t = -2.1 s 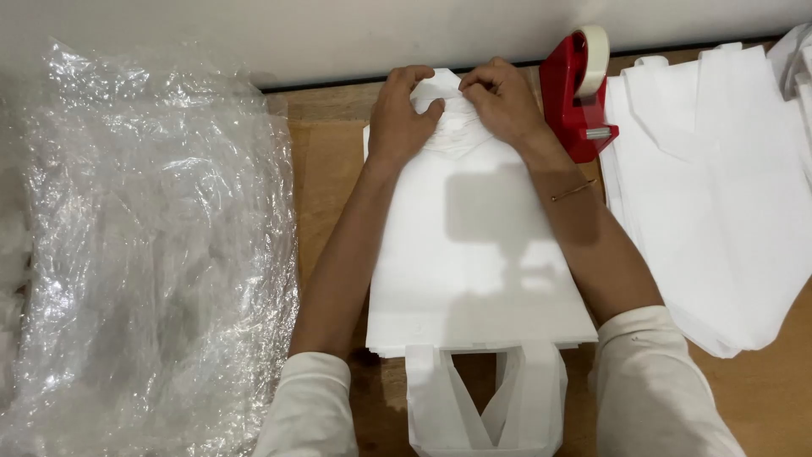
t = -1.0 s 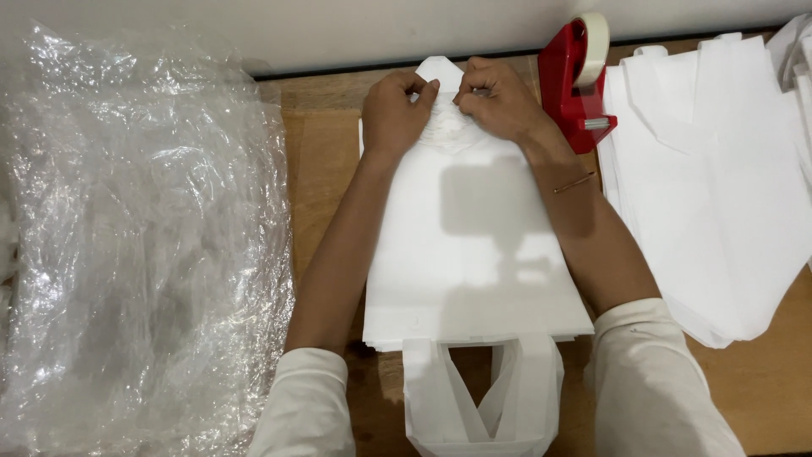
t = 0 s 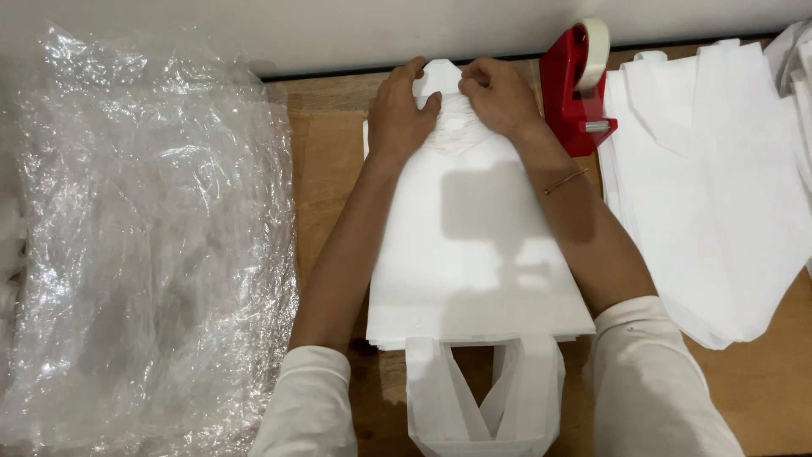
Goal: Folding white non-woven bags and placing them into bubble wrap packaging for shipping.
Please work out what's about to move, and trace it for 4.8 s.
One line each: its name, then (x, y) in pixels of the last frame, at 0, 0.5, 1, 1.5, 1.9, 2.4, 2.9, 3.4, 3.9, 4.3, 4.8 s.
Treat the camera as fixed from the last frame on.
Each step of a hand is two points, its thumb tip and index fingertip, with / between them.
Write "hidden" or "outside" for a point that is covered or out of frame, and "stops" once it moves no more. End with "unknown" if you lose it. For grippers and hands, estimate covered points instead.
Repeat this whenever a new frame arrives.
left hand: (434, 96)/(422, 61) (434, 95)/(422, 61) (432, 95)/(434, 78) (431, 95)/(440, 84) (433, 77)/(429, 102) (435, 93)/(435, 91) (433, 91)/(426, 66) (431, 95)/(441, 91) (435, 82)/(435, 97) (436, 93)/(434, 103) (433, 91)/(432, 102)
right hand: (465, 82)/(461, 81) (468, 82)/(466, 56) (472, 82)/(462, 86) (465, 85)/(447, 92) (465, 89)/(449, 95) (471, 79)/(457, 96) (469, 79)/(457, 68) (471, 86)/(450, 90) (467, 94)/(452, 100) (469, 83)/(455, 91) (468, 81)/(457, 71)

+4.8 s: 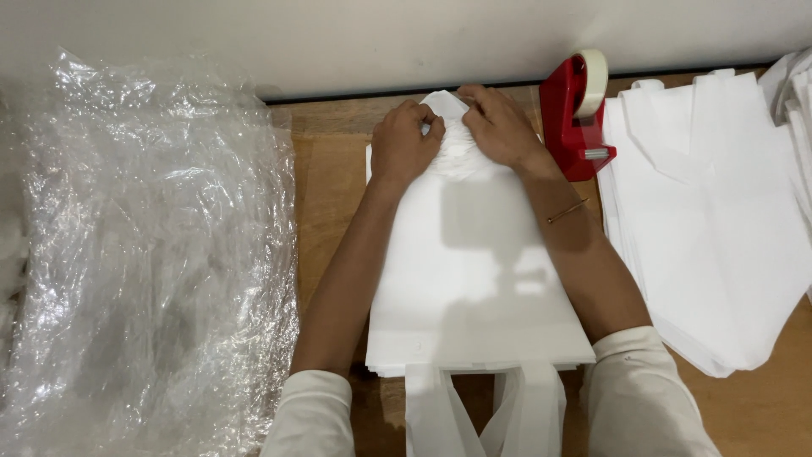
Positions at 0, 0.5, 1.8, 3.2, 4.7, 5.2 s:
stack of white non-woven bags: (469, 261) (471, 264) (469, 264) (470, 256) (483, 338) (480, 305)
left hand: (436, 120)/(435, 129) (436, 122)/(436, 100) (444, 116)/(436, 134) (444, 140)/(436, 123) (382, 296)/(368, 248) (375, 283)/(365, 240)
right hand: (470, 110)/(459, 100) (471, 118)/(455, 123) (469, 111)/(450, 118) (456, 126)/(451, 98) (568, 303)/(565, 248) (576, 285)/(567, 236)

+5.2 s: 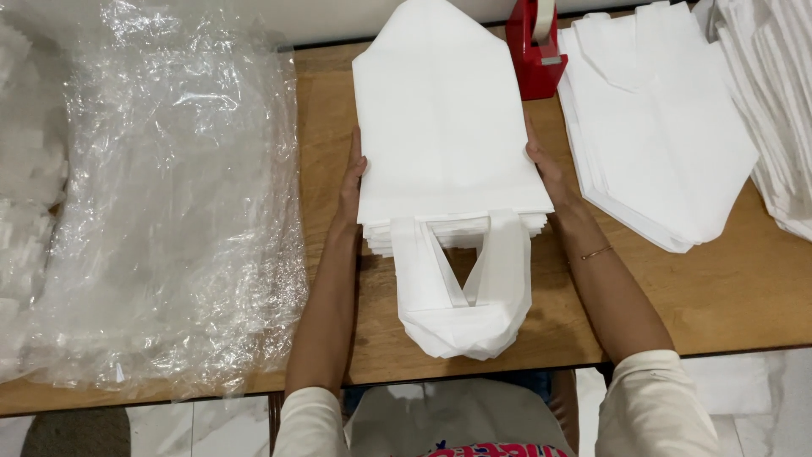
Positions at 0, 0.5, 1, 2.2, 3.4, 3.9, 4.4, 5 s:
clear plastic packaging bag: (175, 201) (175, 201) (175, 201) (175, 201) (220, 196) (200, 191) (224, 201) (251, 196)
left hand: (363, 154)/(356, 126) (373, 156)/(360, 125) (363, 102)/(352, 84) (423, 139)/(401, 93) (6, 257)/(42, 258) unknown
right hand: (531, 142)/(523, 109) (528, 139)/(527, 108) (539, 91)/(536, 69) (454, 176)/(454, 125) (241, 170)/(209, 134) (297, 74)/(307, 80) unknown

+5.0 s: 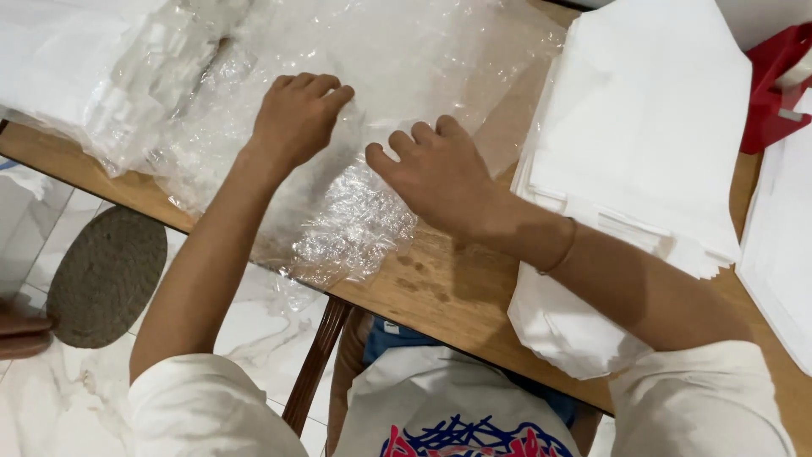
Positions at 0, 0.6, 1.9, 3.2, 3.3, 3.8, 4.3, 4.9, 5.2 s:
clear plastic packaging bag: (381, 108) (364, 131) (371, 130) (388, 121) (389, 119) stops
left hand: (325, 102)/(344, 93) (411, 186)/(421, 141) (404, 124)/(381, 131) (475, 71)/(484, 81) (471, 66)/(485, 75) (434, 51)/(460, 60) (452, 39)/(472, 50) (457, 43)/(478, 46) (456, 44)/(477, 51)
right hand: (405, 168)/(387, 146) (530, 141)/(506, 104) (546, 137)/(531, 121) (516, 131)/(571, 63) (541, 122)/(576, 54) (574, 110)/(583, 84) (573, 89)/(574, 88) (590, 115)/(587, 120) (566, 123)/(570, 108)

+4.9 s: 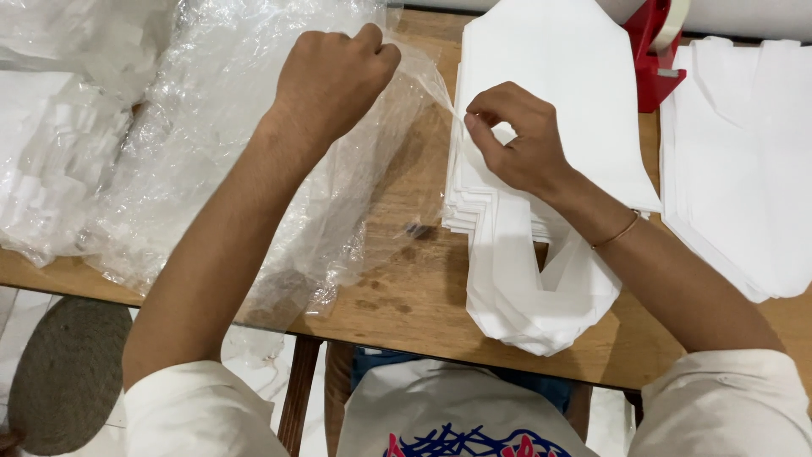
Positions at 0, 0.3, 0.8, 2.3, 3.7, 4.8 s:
clear plastic packaging bag: (302, 152) (299, 153) (304, 154) (304, 189) (297, 179) (298, 171)
left hand: (343, 73)/(361, 72) (342, 74)/(361, 76) (347, 79)/(370, 91) (292, 194)/(301, 111) (348, 207)/(345, 202) (362, 204)/(365, 201)
right hand: (470, 114)/(468, 119) (455, 125)/(455, 111) (468, 109)/(467, 111) (476, 112)/(461, 115) (394, 185)/(396, 178) (397, 181)/(382, 181)

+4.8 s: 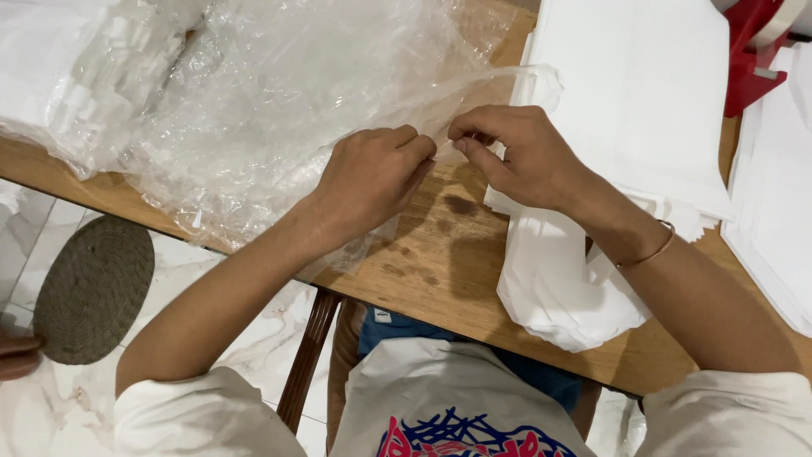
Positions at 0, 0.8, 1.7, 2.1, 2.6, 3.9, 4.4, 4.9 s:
clear plastic packaging bag: (362, 114) (364, 111) (369, 118) (375, 133) (367, 141) (360, 144) stops
left hand: (422, 161)/(424, 159) (436, 164)/(432, 170) (353, 170)/(344, 158) (348, 162)/(354, 125) (309, 159)/(338, 133) (313, 175)/(316, 139) (310, 181)/(311, 137) (301, 183)/(310, 150)
right hand: (463, 141)/(448, 139) (460, 163)/(459, 161) (475, 142)/(464, 125) (474, 171)/(455, 134) (345, 207)/(340, 200) (335, 198)/(335, 190) (330, 200)/(332, 196) (320, 199)/(323, 216)

